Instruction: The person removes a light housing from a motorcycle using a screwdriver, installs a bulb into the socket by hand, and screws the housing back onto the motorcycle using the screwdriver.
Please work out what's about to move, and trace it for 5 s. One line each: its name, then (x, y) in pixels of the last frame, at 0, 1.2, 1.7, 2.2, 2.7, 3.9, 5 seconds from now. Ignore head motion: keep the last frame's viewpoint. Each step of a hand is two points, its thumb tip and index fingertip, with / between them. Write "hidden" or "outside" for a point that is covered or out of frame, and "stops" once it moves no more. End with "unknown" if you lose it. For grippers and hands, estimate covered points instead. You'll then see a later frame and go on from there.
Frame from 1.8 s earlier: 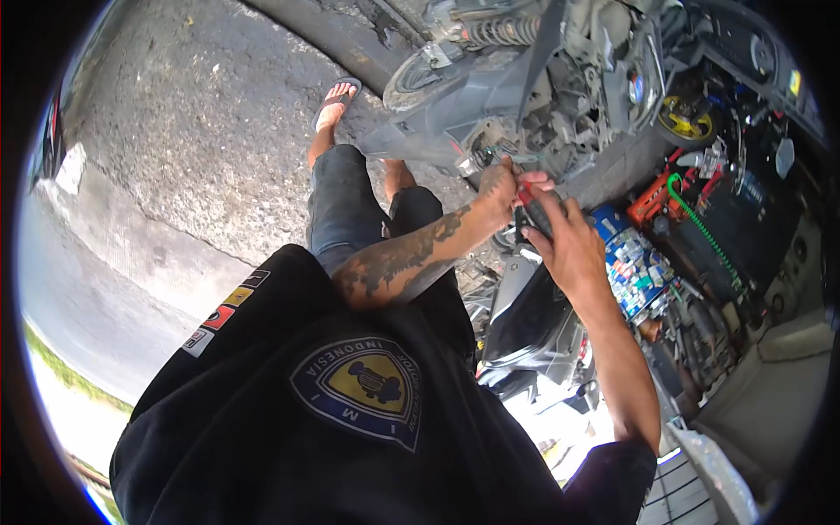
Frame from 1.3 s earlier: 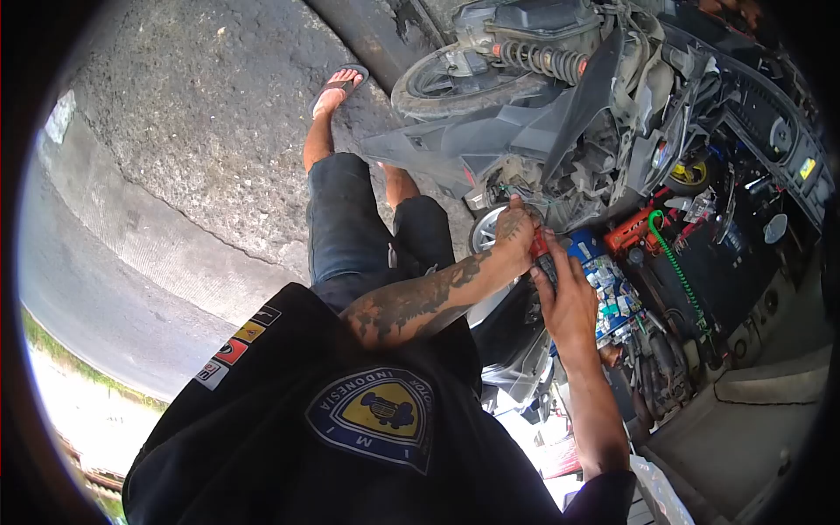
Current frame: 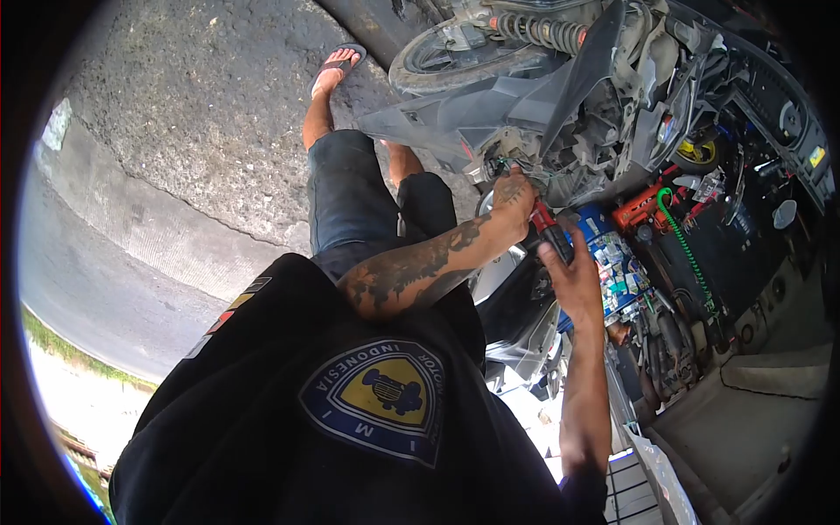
left hand: (519, 164)/(530, 181) (511, 158)/(533, 178) (513, 157)/(533, 176) (518, 155)/(535, 172) (516, 155)/(534, 174) (513, 155)/(528, 174) (535, 189)/(547, 217)
right hand: (543, 244)/(562, 220) (559, 222)/(548, 224) (572, 218)/(570, 213) (577, 214)/(563, 221) (565, 219)/(558, 221) (558, 224)/(560, 207) (546, 238)/(546, 203)

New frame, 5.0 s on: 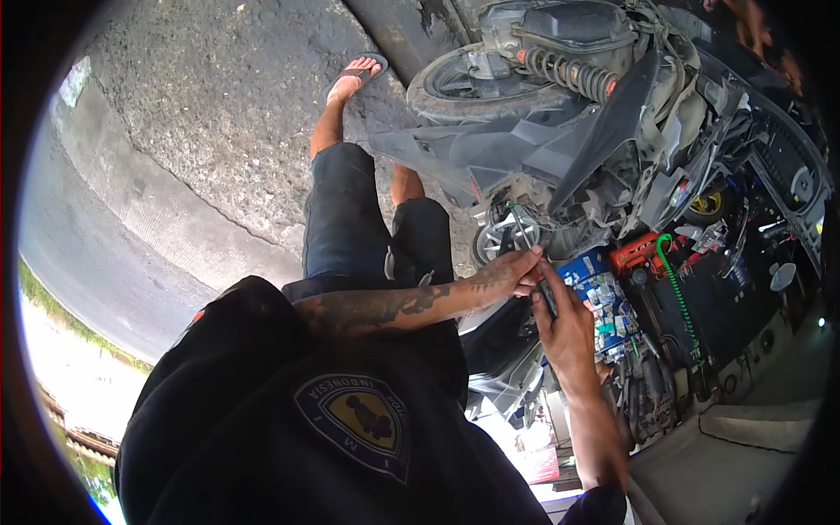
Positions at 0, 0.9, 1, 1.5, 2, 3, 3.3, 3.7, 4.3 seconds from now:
left hand: (539, 242)/(547, 270) (541, 254)/(546, 270) (542, 255)/(546, 271) (543, 246)/(544, 272) (535, 226)/(530, 248) (531, 220)/(530, 242) (530, 223)/(523, 245) (536, 222)/(533, 243) (536, 220)/(532, 243)
right hand: (542, 295)/(548, 260) (541, 283)/(549, 250) (545, 277)/(550, 247) (545, 299)/(554, 262) (562, 280)/(553, 266) (551, 278)/(549, 260) (550, 302)/(567, 268) (570, 277)/(563, 263) (567, 269)/(551, 260)

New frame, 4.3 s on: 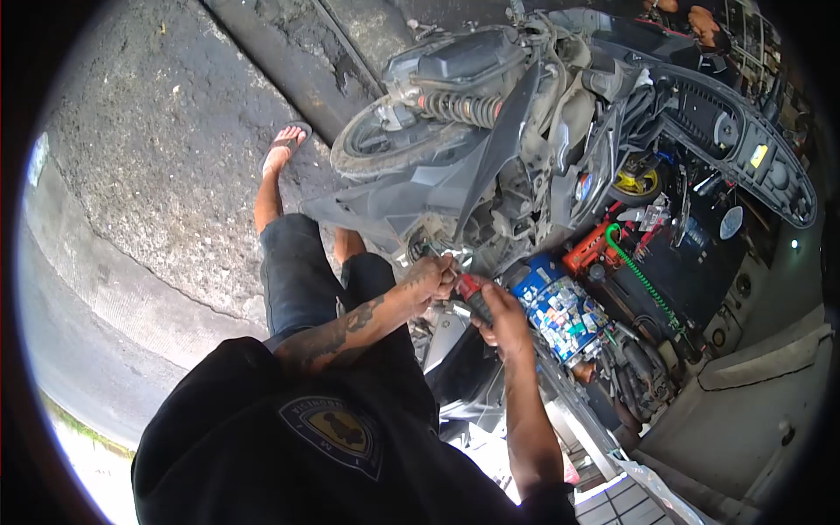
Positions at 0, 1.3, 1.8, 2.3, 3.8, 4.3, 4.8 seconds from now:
right hand: (485, 285)/(472, 281) (476, 295)/(471, 283) (462, 307)/(464, 276) (470, 323)/(477, 286) (459, 316)/(460, 284) (464, 311)/(469, 278) (476, 286)/(466, 276)

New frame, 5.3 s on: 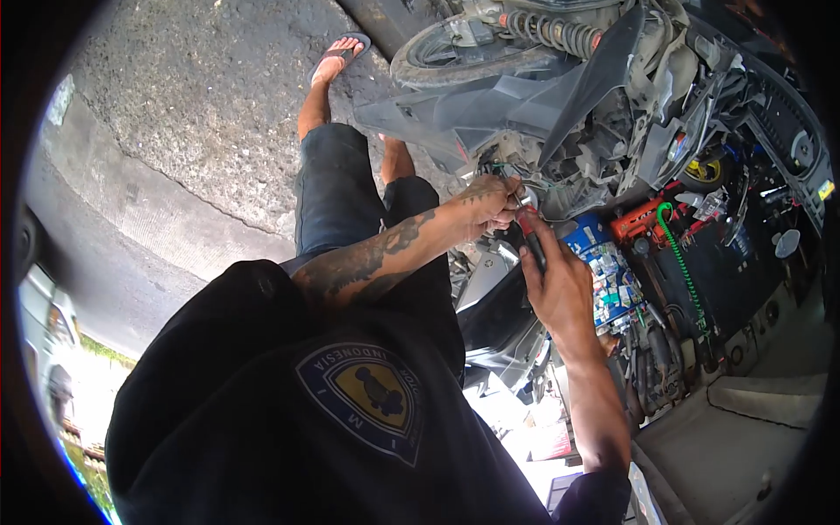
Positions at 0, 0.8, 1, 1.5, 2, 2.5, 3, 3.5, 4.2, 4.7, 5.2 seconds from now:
red and black handled screwdriver: (525, 218) (531, 216) (527, 207) (526, 217) (523, 210) (524, 205) (530, 218) (530, 215) (528, 212) (526, 206) (551, 240)
left hand: (521, 179)/(519, 197) (522, 176)/(524, 194) (521, 173)/(522, 193) (525, 179)/(519, 196) (450, 158)/(456, 182) (466, 119)/(492, 145) (469, 119)/(491, 146) (484, 145)/(483, 167) (474, 129)/(483, 148) (482, 128)/(481, 137) (472, 157)/(458, 172)
right hand: (532, 251)/(535, 214) (539, 250)/(539, 206) (533, 249)/(533, 206) (529, 232)/(537, 211) (532, 248)/(532, 202) (525, 233)/(528, 195) (531, 232)/(538, 208) (536, 238)/(549, 209) (535, 245)/(547, 200) (527, 228)/(537, 193) (547, 265)/(562, 232)

